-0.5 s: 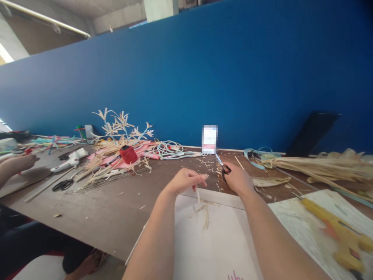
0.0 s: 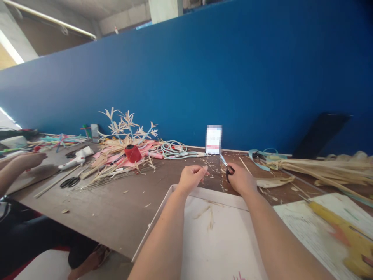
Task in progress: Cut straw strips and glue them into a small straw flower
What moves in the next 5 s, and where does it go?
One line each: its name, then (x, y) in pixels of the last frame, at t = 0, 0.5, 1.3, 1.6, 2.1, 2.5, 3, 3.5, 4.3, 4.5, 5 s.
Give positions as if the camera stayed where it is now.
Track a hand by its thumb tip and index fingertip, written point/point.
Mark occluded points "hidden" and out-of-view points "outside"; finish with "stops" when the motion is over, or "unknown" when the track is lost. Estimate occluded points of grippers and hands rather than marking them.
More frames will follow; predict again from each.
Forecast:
black-handled scissors: (227, 166) (223, 164) (221, 164) (220, 166) stops
left hand: (206, 167)/(208, 174) (210, 169)/(209, 169) (209, 169)/(209, 169) (205, 167)/(205, 169) (209, 169)/(208, 168) (211, 171)/(210, 169) (211, 171)/(209, 171) (210, 173)/(208, 173) (211, 175)/(211, 176) (212, 175)/(211, 176) (211, 172)/(209, 173)
right hand: (229, 171)/(225, 164) (214, 168)/(214, 160) (211, 171)/(212, 162) (210, 171)/(210, 164) (210, 174)/(209, 164) (209, 175)/(208, 164) (212, 172)/(212, 161) (211, 172)/(212, 162) (211, 171)/(213, 161) (212, 170)/(214, 160) (210, 172)/(212, 162)

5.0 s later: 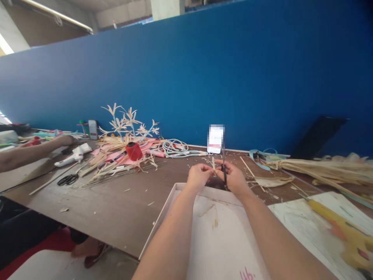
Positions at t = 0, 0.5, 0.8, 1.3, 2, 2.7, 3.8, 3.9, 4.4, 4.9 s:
black-handled scissors: (224, 166) (215, 174) stops
short folded straw strip: (213, 164) (200, 156) (202, 157) (204, 159) (204, 159) (203, 158) (209, 161) stops
left hand: (215, 171)/(213, 171) (202, 161)/(202, 160) (204, 161)/(204, 162) (206, 164)/(206, 165) (206, 162)/(206, 163) (206, 162)/(205, 164) (210, 166)/(210, 168) stops
right hand: (214, 170)/(215, 161) (209, 176)/(205, 173) (209, 177)/(204, 175) (209, 177)/(205, 176) (208, 178)/(205, 176) (207, 178)/(204, 176) (209, 176)/(209, 180) stops

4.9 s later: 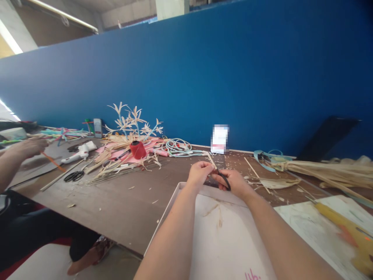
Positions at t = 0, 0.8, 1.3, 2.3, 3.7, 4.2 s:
black-handled scissors: (219, 173) (228, 167) (226, 167) (215, 144) (236, 142) (228, 174)
right hand: (213, 176)/(214, 182) (219, 171)/(218, 162) (217, 172)/(216, 164) (223, 150)/(217, 137) (227, 140)/(225, 143) (221, 176)/(218, 176)

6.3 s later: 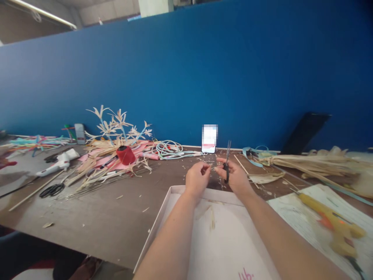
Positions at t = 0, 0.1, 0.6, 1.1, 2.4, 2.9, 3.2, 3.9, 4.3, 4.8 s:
black-handled scissors: (227, 163) (227, 163) (230, 162) (218, 170) (219, 172) (221, 178) (224, 180) (226, 184) (226, 180) (226, 164)
short folded straw strip: (212, 167) (212, 168) (217, 168) (209, 165) (207, 165) (207, 166) (209, 169) (204, 172) (208, 170) (215, 169)
left hand: (210, 168)/(210, 169) (211, 170)/(213, 169) (215, 171)/(216, 170) (210, 166)/(209, 166) (207, 165)/(207, 165) (206, 167)/(208, 167) (207, 170)/(209, 170) (205, 174)/(208, 173) (206, 172)/(208, 171) (215, 171)/(214, 169)
right hand: (216, 168)/(218, 159) (216, 168)/(218, 158) (219, 166)/(221, 157) (210, 173)/(209, 169) (212, 174)/(209, 170) (217, 181)/(212, 177) (220, 185)/(216, 180) (222, 189)/(217, 186) (221, 184)/(217, 179) (217, 169)/(217, 159)

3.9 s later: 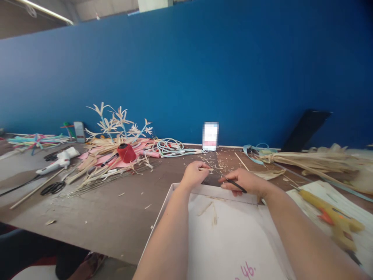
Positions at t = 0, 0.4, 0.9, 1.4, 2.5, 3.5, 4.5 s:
black-handled scissors: (227, 180) (227, 177) (228, 162) (234, 158) (233, 160) (219, 165) (222, 164)
short folded straw strip: (205, 169) (209, 167) (216, 166) (219, 166) (215, 164) (210, 164) (211, 164)
left hand: (206, 171)/(210, 170) (208, 169)/(210, 168) (217, 168)/(216, 166) (216, 170)/(215, 170) (212, 166)/(210, 166) (210, 160)/(213, 158) (210, 161)/(215, 160)
right hand: (224, 186)/(219, 183) (223, 180)/(219, 176) (219, 166)/(219, 156) (223, 163)/(223, 153) (222, 164)/(222, 154) (212, 173)/(210, 161) (213, 170)/(211, 160)

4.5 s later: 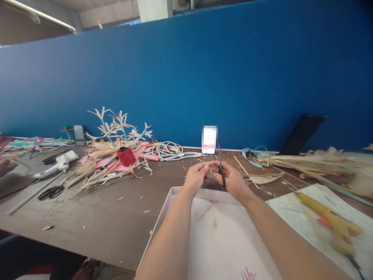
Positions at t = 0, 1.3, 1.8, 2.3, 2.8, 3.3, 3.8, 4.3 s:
black-handled scissors: (221, 167) (224, 167) (224, 166) (218, 173) (218, 175) (218, 175) (219, 172) (218, 170)
left hand: (210, 165)/(215, 163) (213, 167)/(218, 168) (214, 167)/(217, 169) (208, 164)/(208, 164) stops
right hand: (212, 174)/(211, 163) (216, 173)/(211, 163) (217, 172)/(211, 162) (210, 178)/(207, 173) (210, 178)/(208, 174) (210, 178)/(208, 176) (211, 174)/(209, 172) (211, 175)/(209, 170)

